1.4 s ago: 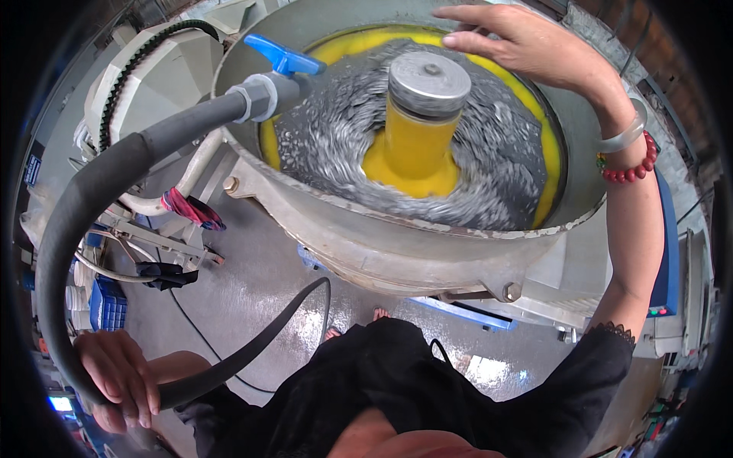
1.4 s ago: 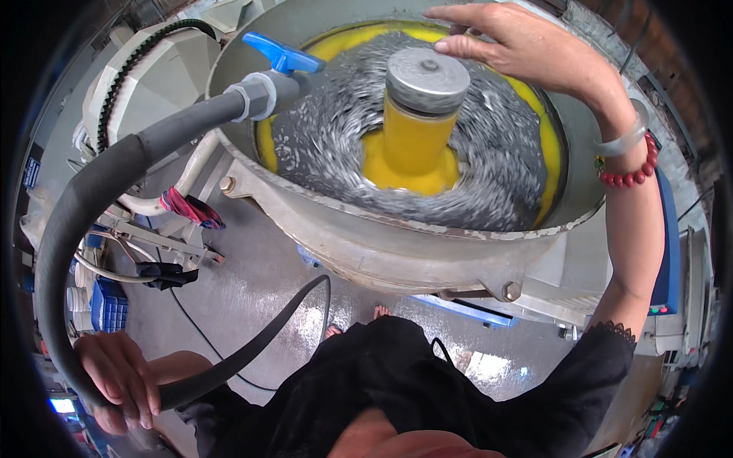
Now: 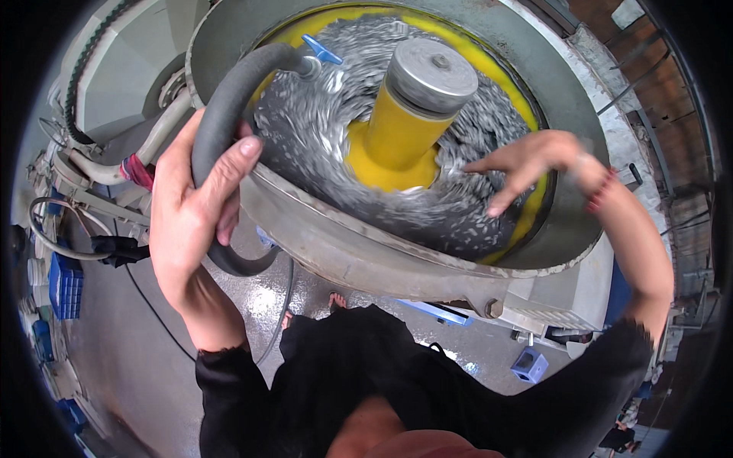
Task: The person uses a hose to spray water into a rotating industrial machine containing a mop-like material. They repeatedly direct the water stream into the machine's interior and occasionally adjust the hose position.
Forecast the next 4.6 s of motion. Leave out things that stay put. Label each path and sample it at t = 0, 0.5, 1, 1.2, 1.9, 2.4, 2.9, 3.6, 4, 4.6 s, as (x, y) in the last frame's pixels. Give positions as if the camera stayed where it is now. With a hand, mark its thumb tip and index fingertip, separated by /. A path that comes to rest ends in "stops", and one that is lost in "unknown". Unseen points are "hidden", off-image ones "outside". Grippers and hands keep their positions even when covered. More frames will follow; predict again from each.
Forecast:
gray rubber hose with blue valve: (227, 101) (254, 111) (235, 101) (238, 110) (233, 110) (231, 103) (236, 94) stops
silver metal buckle: hidden (509, 166) (546, 147) (533, 155) (528, 123) (544, 78) (571, 74) (573, 71) (570, 71) (555, 91)
left hand: (256, 137)/(247, 136) (288, 142)/(272, 137) (268, 125)/(262, 124) (277, 124)/(267, 132) (271, 123)/(263, 124) (268, 125)/(261, 124) (265, 125)/(261, 125) (266, 125)/(262, 125) (264, 126)/(260, 120) (270, 123)/(264, 122)
right hand: (494, 218)/(474, 165) (515, 178)/(509, 167) (551, 151)/(541, 134) (544, 158)/(529, 130) (542, 123)/(538, 115) (554, 83)/(553, 52) (577, 76)/(588, 67) (585, 80)/(592, 66) (591, 71)/(588, 66) (568, 79)/(563, 70)

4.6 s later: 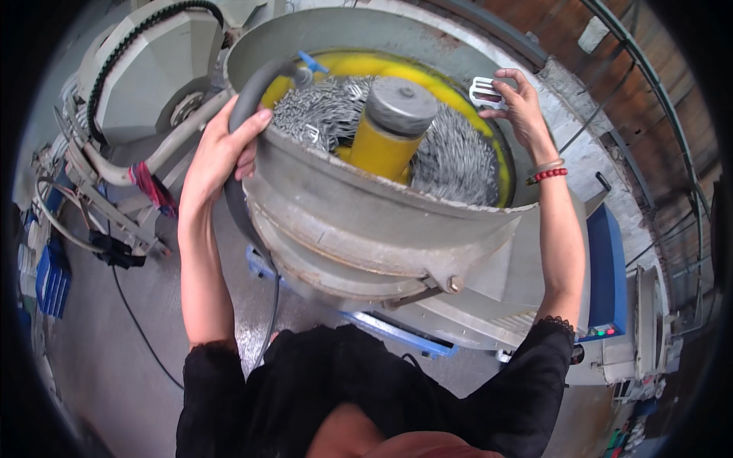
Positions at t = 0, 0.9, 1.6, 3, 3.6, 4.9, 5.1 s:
gray rubber hose with blue valve: (251, 94) (183, 74) (159, 56) (203, 54) (311, 95) (141, 66) (154, 60)
left hand: (270, 110)/(264, 114) (140, 155)/(181, 108) (65, 230)/(111, 128) (195, 47)/(225, 31) (285, 204)/(267, 160) (124, 161)/(103, 126) (134, 155)/(116, 111)
right hand: (495, 81)/(493, 76) (391, 76)/(387, 40) (332, 76)/(312, 49) (253, 43)/(253, 9) (409, 38)/(424, 36) (255, 24)/(260, 12) outside

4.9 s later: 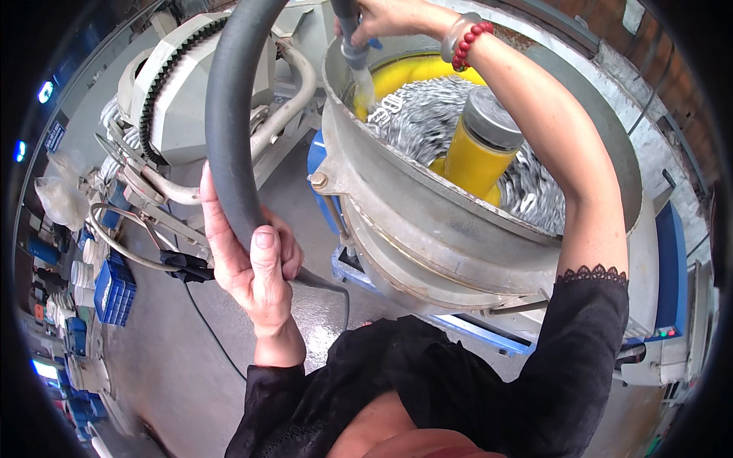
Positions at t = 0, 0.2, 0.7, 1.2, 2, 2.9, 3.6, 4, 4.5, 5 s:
gray rubber hose with blue valve: (231, 92) (248, 84) (418, 92) (376, 95) (335, 105) (333, 103) (290, 116) (402, 102) (429, 132) (233, 141)
left hand: (262, 223)/(200, 171) (276, 214)/(219, 153) (428, 189)/(389, 102) (363, 201)/(350, 108) (343, 197)/(294, 133) (321, 231)/(309, 122) (310, 211)/(250, 145) (418, 202)/(371, 111) (425, 225)/(401, 112) (289, 223)/(228, 177)
right hand: (355, 38)/(355, 23) (379, 9)/outside (569, 63)/(569, 52) (534, 191)/(523, 173) (452, 16)/(451, 7) (531, 182)/(513, 166) (395, 8)/outside (543, 42)/(546, 33) (570, 167)/(566, 148) (384, 108)/(375, 98)

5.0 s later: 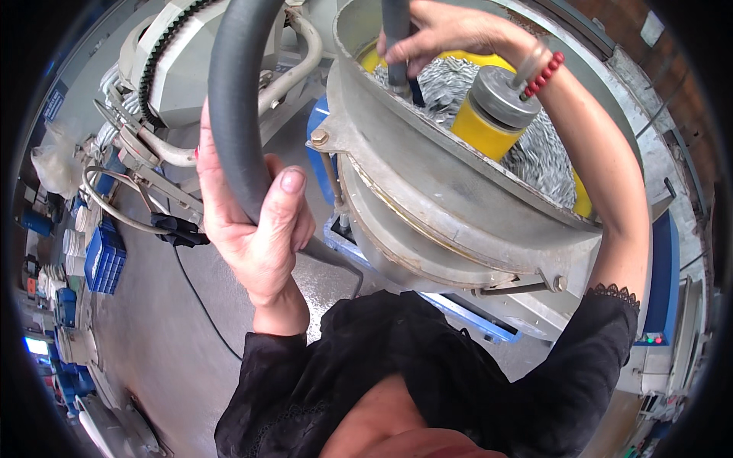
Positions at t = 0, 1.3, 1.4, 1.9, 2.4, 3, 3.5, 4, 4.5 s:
gray rubber hose with blue valve: (236, 80) (310, 30) (345, 39) (423, 78) (455, 96) (296, 28) (206, 61) (184, 49) (251, 63)
left hand: (288, 156)/(228, 111) (354, 174)/(337, 162) (375, 192)/(360, 183) (460, 256)/(422, 232) (490, 253)/(454, 223) (428, 136)/(407, 105) (331, 127)/(302, 97) (311, 146)/(286, 125) (315, 147)/(300, 124)
right hand: (393, 64)/(384, 56) (633, 156)/(621, 137) (652, 154)/(632, 134) (659, 158)/(638, 142) (660, 157)/(638, 138) (653, 151)/(629, 133) (648, 154)/(627, 136) (636, 153)/(622, 138) (632, 155)/(620, 141)

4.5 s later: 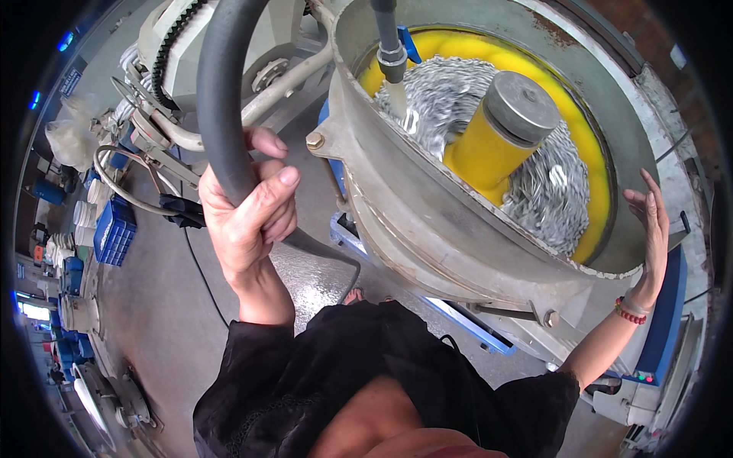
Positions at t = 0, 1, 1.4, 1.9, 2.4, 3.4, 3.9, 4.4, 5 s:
gray rubber hose with blue valve: (220, 80) (148, 129) (425, 152) (422, 53) (457, 118) (155, 95) (140, 114) (283, 55) (421, 65)
left hand: (286, 169)/(273, 142) (272, 183)/(247, 157) (369, 269)/(368, 256) (440, 268)/(420, 240) (405, 253)/(415, 231) (252, 190)/(237, 148) (275, 182)/(253, 147) (325, 166)/(317, 154) (423, 173)/(414, 114)
right hand: (652, 191)/(642, 172) (651, 192)/(641, 175) (643, 182)/(630, 165) (660, 192)/(645, 174) (661, 198)/(647, 180) (655, 189)/(639, 172) (652, 189)/(635, 171) (615, 70)/(635, 12) outside

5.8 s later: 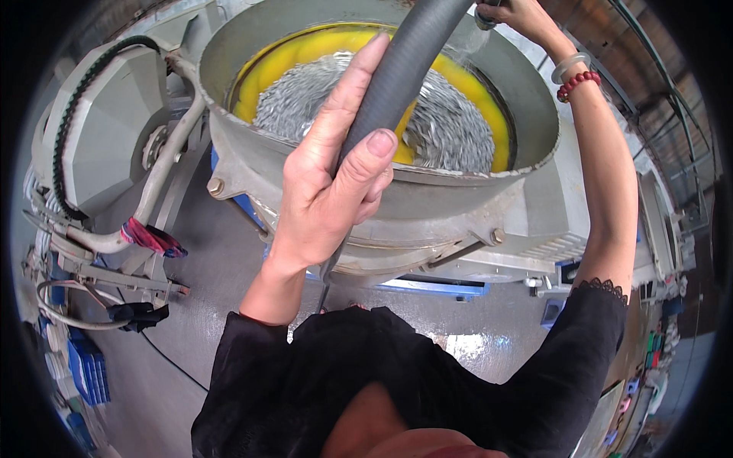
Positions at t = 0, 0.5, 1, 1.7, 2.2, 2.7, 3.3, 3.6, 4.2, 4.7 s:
gray rubber hose with blue valve: (401, 69) (356, 59) (54, 120) (126, 92) (259, 37) (328, 44) (87, 129) (83, 137) (131, 87) (317, 105)
left hand: (390, 122)/(361, 47) (269, 78)/(317, 45) unknown
right hand: (487, 13)/(491, 9) (510, 80)/(511, 73) (310, 101)/(307, 92) outside outside (523, 53)/(519, 38) (281, 106)/(273, 100) (276, 1)/outside (416, 43)/(387, 6) (537, 123)/(511, 101)

